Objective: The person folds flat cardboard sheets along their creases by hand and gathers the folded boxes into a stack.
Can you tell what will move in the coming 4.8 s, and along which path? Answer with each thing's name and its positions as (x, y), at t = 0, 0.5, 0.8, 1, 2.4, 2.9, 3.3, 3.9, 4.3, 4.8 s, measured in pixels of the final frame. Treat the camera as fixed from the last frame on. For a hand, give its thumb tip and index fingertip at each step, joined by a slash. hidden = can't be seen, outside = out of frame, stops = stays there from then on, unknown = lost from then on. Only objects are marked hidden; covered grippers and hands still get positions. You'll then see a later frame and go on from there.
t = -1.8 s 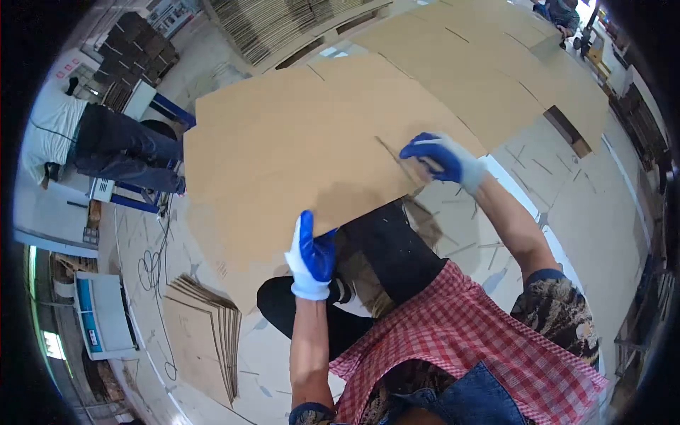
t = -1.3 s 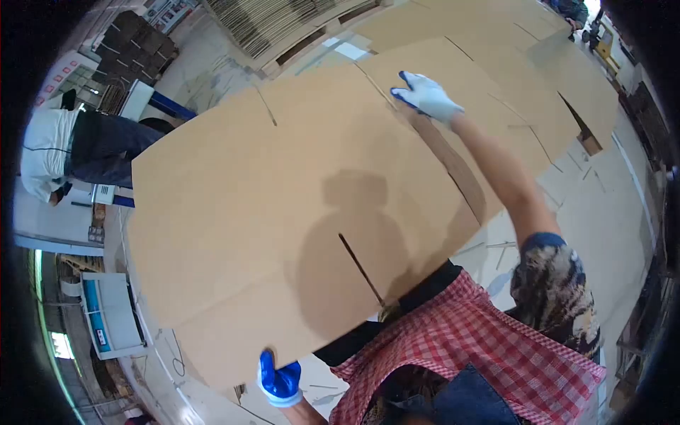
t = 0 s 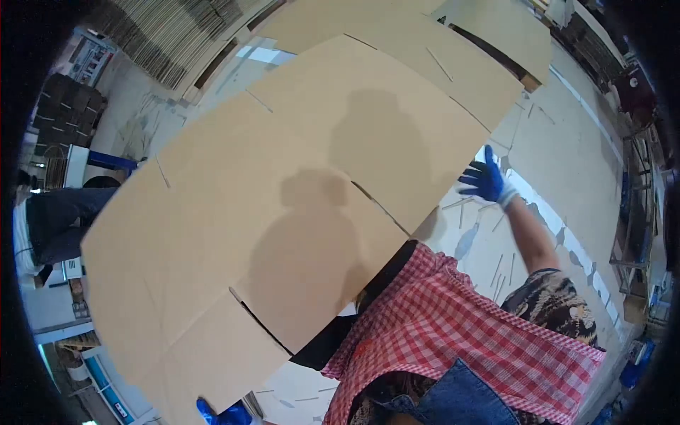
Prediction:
brown cardboard box sheet: (303, 181) (153, 170) (168, 274) (212, 218) (212, 240) (214, 246) (210, 232) (214, 236) (217, 222) (240, 206)
left hand: (210, 407)/(193, 401) outside (166, 384)/(166, 382) (213, 329)/(190, 317) (262, 287)/(246, 275) (264, 288)/(242, 274) (190, 298)/(188, 302) (189, 306)/(205, 307) (188, 299)/(188, 307) (259, 292)/(246, 277)
right hand: (480, 150)/(463, 163) (355, 92)/(327, 93) (258, 181)/(241, 189) (275, 217)/(270, 216) (280, 212)/(254, 207) (290, 236)/(258, 231) (247, 233)/(246, 218) (215, 218)/(224, 223) (217, 227)/(225, 218) (339, 110)/(336, 114)

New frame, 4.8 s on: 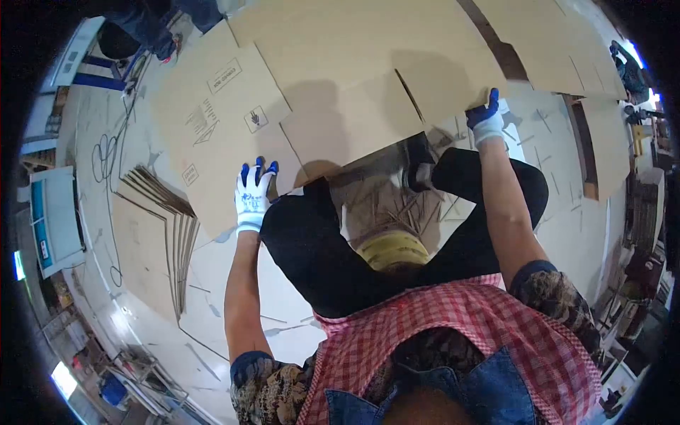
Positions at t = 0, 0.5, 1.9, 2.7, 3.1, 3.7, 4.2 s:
brown cardboard box sheet: (324, 90) (272, 108) (255, 92) (315, 71) stops
brown cardboard box sheet: (558, 48) (558, 48) (558, 48) (560, 33) (608, 61) (502, 76) (612, 139)
left hand: (276, 193)/(274, 169) (278, 191)/(276, 171) (295, 137)/(292, 133) (289, 129)/(289, 117) (443, 112)/(442, 91) (320, 247)/(317, 221) (306, 325)/(284, 298)
right hand: (489, 91)/(479, 89) (371, 153)/(346, 132) (322, 136)/(301, 108) (515, 78)/(534, 62) (531, 74)/(537, 67) (561, 47)/(558, 23) unknown

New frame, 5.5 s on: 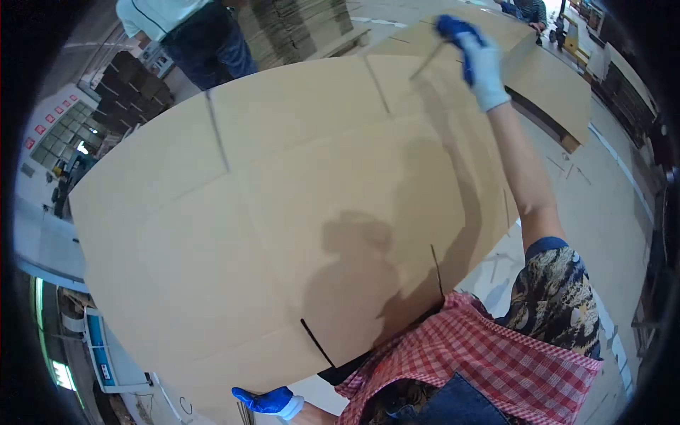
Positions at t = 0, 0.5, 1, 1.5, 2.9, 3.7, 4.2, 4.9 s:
brown cardboard box sheet: (308, 212) (301, 213) (274, 288) (222, 298) (288, 210) (261, 252) (257, 245) (272, 232)
brown cardboard box sheet: (467, 32) (467, 32) (467, 32) (467, 32) (467, 32) (467, 32) (467, 32) (381, 67)
left hand: (236, 390)/(229, 376) (211, 422)/(202, 408) outside (159, 367)/(151, 363) (288, 300)/(290, 291) (298, 305)/(287, 289) (283, 257)/(279, 253) (276, 262)/(273, 261)
right hand: (451, 37)/(445, 25) (422, 37)/(417, 25) (495, 208)/(487, 209) (366, 146)/(358, 116) (384, 161)/(384, 149) (337, 264)/(317, 260) (286, 231)/(264, 208) (395, 102)/(397, 82)

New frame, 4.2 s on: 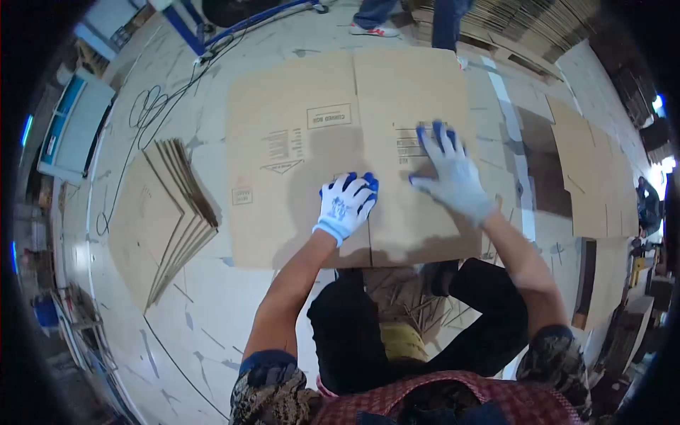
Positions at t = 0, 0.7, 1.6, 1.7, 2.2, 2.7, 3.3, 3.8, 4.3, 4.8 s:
brown cardboard box sheet: (356, 159) (377, 157) (377, 157) (377, 157) (377, 157) (377, 157) hidden hidden hidden hidden
brown cardboard box sheet: (597, 175) (579, 174) (585, 183) (564, 182) (556, 189) (485, 151) (387, 150) (375, 150) (387, 164) (406, 165)
left hand: (371, 201)/(371, 192) (353, 195)/(351, 190) (415, 239)/(424, 227) (420, 247)/(431, 236) (518, 246)/(513, 224) (337, 262)/(338, 242) (244, 239)/(235, 243) (220, 154)/(218, 164) (235, 161)/(224, 160) (316, 249)/(324, 235)
right hand: (416, 189)/(419, 139) (564, 182)/(578, 173) (637, 238)/(642, 231) (626, 245)/(623, 243) (574, 253)/(567, 240) (559, 276)/(552, 255) (438, 228)/(435, 219) (383, 147)/(385, 162) (370, 156)/(387, 164) (502, 251)/(496, 256)

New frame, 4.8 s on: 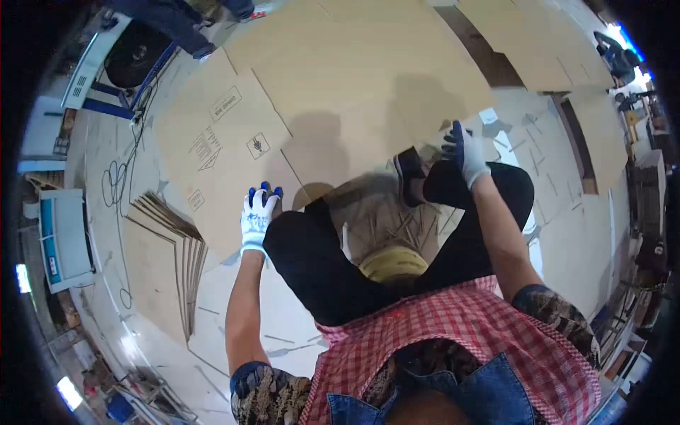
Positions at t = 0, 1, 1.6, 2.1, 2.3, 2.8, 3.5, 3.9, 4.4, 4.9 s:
brown cardboard box sheet: (319, 106) (311, 93) (269, 137) (259, 127) (256, 123) (281, 107) (281, 107) (281, 107) (281, 107) hidden
brown cardboard box sheet: (542, 48) (542, 48) (542, 48) (542, 48) (542, 48) (542, 48) (546, 40) (482, 46) (253, 98) (282, 127)
left hand: (273, 213)/(274, 198) (277, 207)/(276, 191) (285, 209)/(283, 191) (287, 158)/(283, 148) (291, 159)/(287, 152) (283, 160)/(278, 150) (376, 129)/(360, 100) (370, 22)/(367, 17) (64, 295)/(51, 276) (254, 220)/(248, 194)
right hand: (446, 135)/(443, 144) (476, 98)/(466, 95) (351, 179)/(330, 164) (343, 170)/(322, 149) (292, 110)/(276, 76) (375, 88)/(367, 63) (513, 77)/(514, 71) (538, 152)/(523, 139) (496, 110)/(470, 91) (363, 151)/(356, 148)

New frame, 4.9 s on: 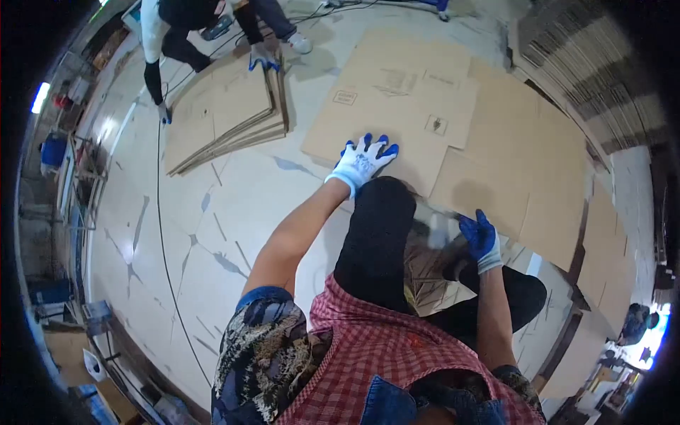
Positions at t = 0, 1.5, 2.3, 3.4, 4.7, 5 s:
brown cardboard box sheet: (457, 143) (438, 137) (440, 118) (477, 130) (477, 130) hidden
brown cardboard box sheet: (608, 260) (608, 260) (608, 260) (609, 257) (516, 121) (457, 138)
left hand: (372, 165)/(393, 148) (395, 185)/(407, 163) (440, 160)/(444, 155) (432, 153)/(437, 141) (276, 61)/(276, 49) (311, 101)/(303, 96)
right hand: (480, 212)/(473, 206) (455, 216)/(454, 193) (470, 138)/(484, 112) (571, 283)/(580, 282) (566, 243)/(565, 224) (499, 209)/(489, 205)

